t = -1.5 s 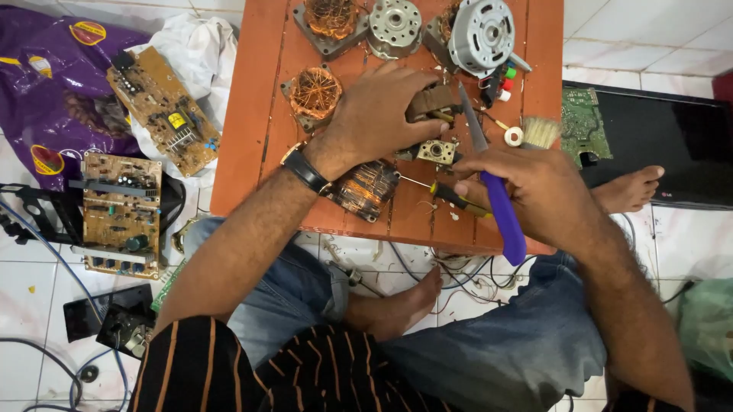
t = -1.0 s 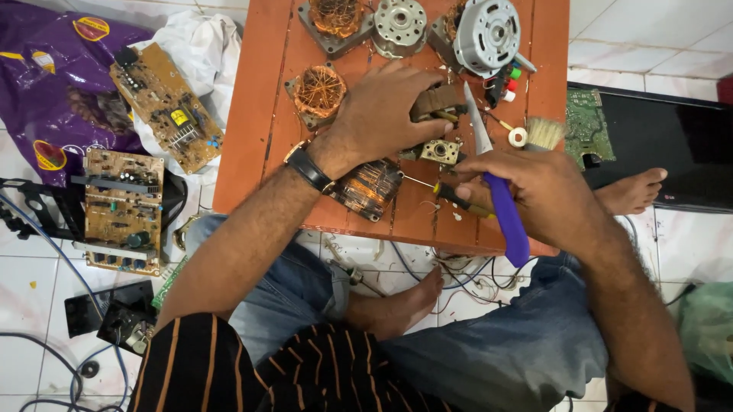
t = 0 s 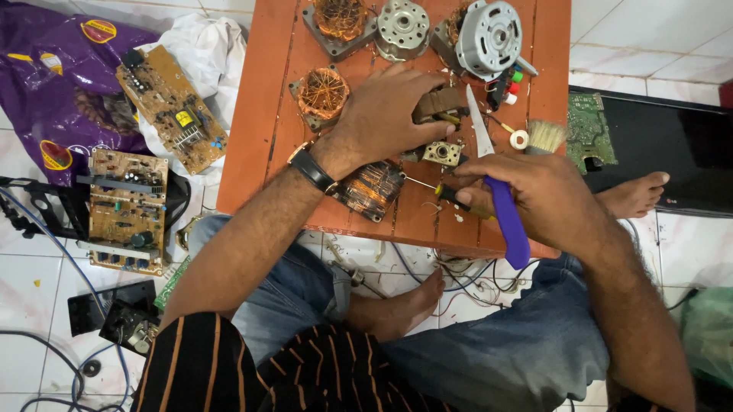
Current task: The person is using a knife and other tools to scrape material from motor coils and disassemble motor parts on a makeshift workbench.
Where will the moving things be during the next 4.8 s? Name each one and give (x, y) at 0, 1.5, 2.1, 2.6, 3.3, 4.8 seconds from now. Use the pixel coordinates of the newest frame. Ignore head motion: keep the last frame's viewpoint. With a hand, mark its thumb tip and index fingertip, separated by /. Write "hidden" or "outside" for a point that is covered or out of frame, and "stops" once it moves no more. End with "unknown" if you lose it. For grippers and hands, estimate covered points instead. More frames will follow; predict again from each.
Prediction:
purple-handled knife: (496, 180) (495, 181) (495, 181) (491, 182) (490, 185) (565, 161)
right hand: (465, 204)/(463, 175) (466, 209)/(459, 171) (466, 209)/(458, 171) (463, 209)/(458, 181) (464, 211)/(457, 182) (561, 158)/(525, 123)

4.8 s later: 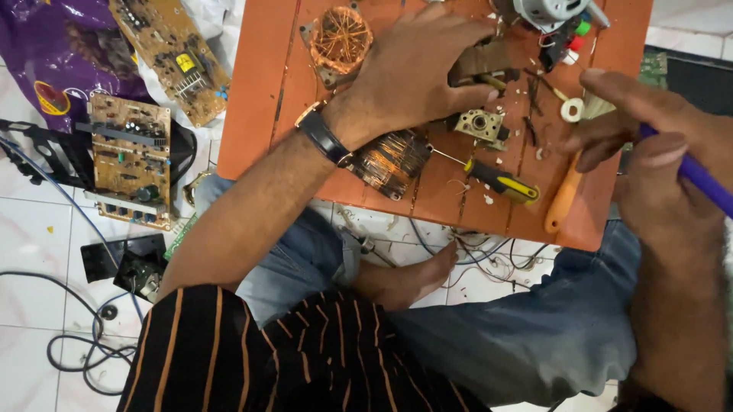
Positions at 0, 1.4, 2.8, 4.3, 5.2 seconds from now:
purple-handled knife: (655, 140) (606, 146) (589, 144) (572, 139) (562, 139)
right hand: (655, 137)/(602, 84) (554, 137)/(542, 115) (546, 150)/(540, 119) (537, 145)/(528, 126) (523, 151)/(521, 122)

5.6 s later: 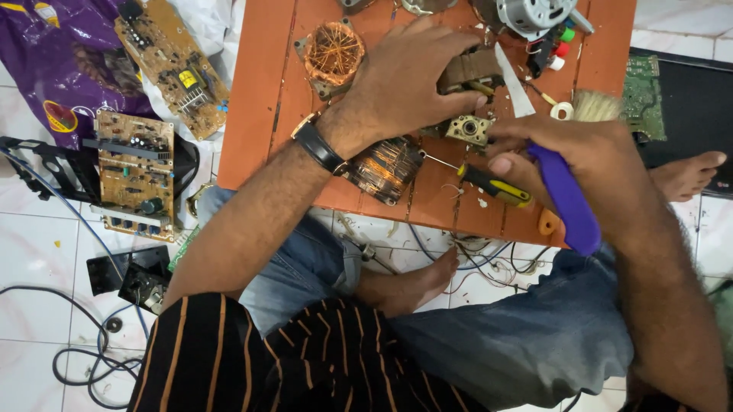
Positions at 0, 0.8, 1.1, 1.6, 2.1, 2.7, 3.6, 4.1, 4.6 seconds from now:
purple-handled knife: (536, 147) (524, 149) (524, 150) (524, 150) (526, 149) (526, 146) (529, 147) (534, 145) (536, 163)
brown laminated motor stator: (470, 72) (469, 73) (468, 74) (468, 72) (469, 71) (470, 69) (465, 58) (470, 63) (468, 66)
right hand: (497, 170)/(497, 139) (484, 186)/(482, 140) (485, 188)/(481, 140) (484, 188)/(478, 140) (486, 188)/(479, 138) (486, 186)/(480, 136) (487, 176)/(488, 128) (492, 170)/(487, 128) (487, 200)/(485, 146)

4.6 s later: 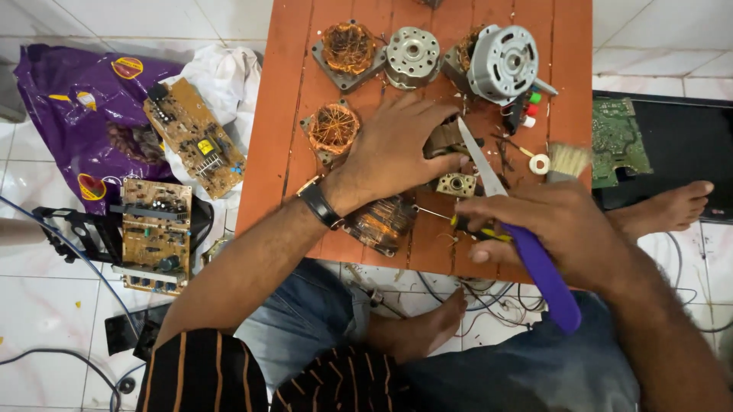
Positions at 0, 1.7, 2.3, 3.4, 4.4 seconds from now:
purple-handled knife: (513, 224) (541, 181) (520, 194) (508, 222) (508, 222)
small dark sandpaper piece: hidden hidden (485, 200) (472, 201) (484, 170)
left hand: (460, 161)/(453, 109) (466, 153)/(449, 115) (467, 164)/(460, 118) (465, 168)/(459, 122) (461, 173)/(458, 136)
right hand: (474, 259)/(466, 210) (535, 174)/(526, 147) (545, 196)/(510, 168) (491, 210)/(478, 196) (494, 180)/(493, 156)

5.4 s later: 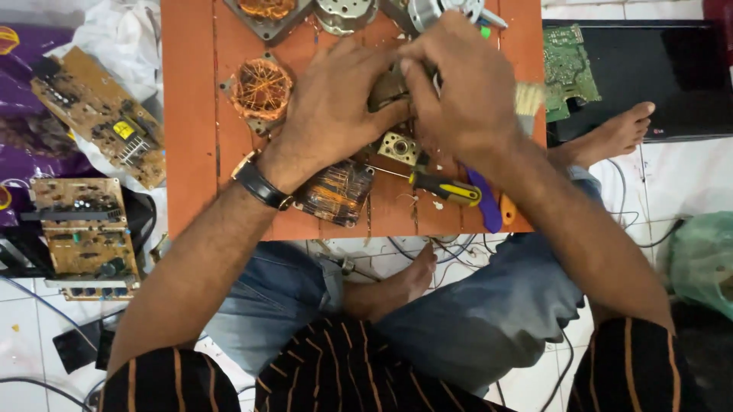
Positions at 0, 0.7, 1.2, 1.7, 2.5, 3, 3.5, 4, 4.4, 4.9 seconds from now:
left hand: (407, 108)/(404, 51) (414, 102)/(400, 54) (409, 102)/(397, 60) (408, 102)/(397, 52) (410, 100)/(394, 49) (407, 105)/(393, 54) (407, 105)/(396, 55) (408, 105)/(395, 61) (393, 107)/(396, 64) (405, 110)/(396, 72)
right hand: (410, 67)/(413, 61) (421, 51)/(426, 48) (414, 54)/(415, 47) (413, 53)/(411, 44) (422, 54)/(421, 49) (420, 57)/(413, 36) (407, 68)/(396, 48) (407, 67)/(408, 60) (389, 95)/(390, 86) (419, 66)/(422, 63)

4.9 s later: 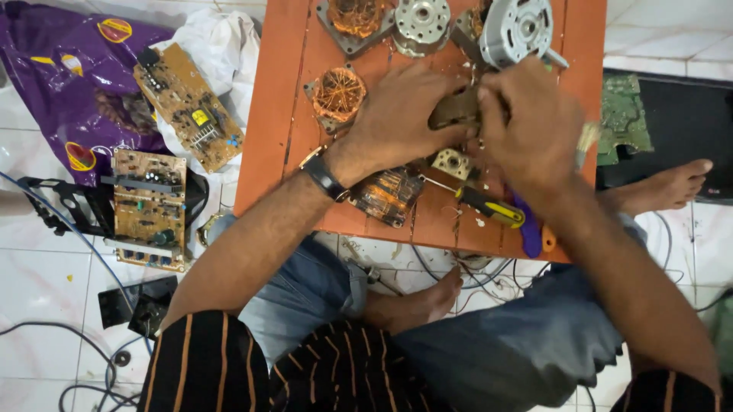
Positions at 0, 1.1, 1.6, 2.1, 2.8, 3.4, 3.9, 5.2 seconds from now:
brown laminated motor stator: (456, 110) (435, 124) (440, 118) (453, 109) (442, 106) (446, 108) (446, 107) (456, 106)
left hand: (467, 131)/(462, 96) (453, 143)/(437, 108) (456, 141)/(432, 113) (465, 132)/(462, 81) (457, 126)/(459, 87) (459, 129)/(456, 91) (462, 129)/(459, 88) (465, 129)/(460, 93)
right hand: (487, 93)/(490, 90) (490, 108)/(497, 101) (510, 95)/(505, 86) (479, 87)/(486, 81) (463, 92)/(477, 96) (467, 89)/(478, 91) (469, 87)/(481, 91) (482, 82)/(493, 82)

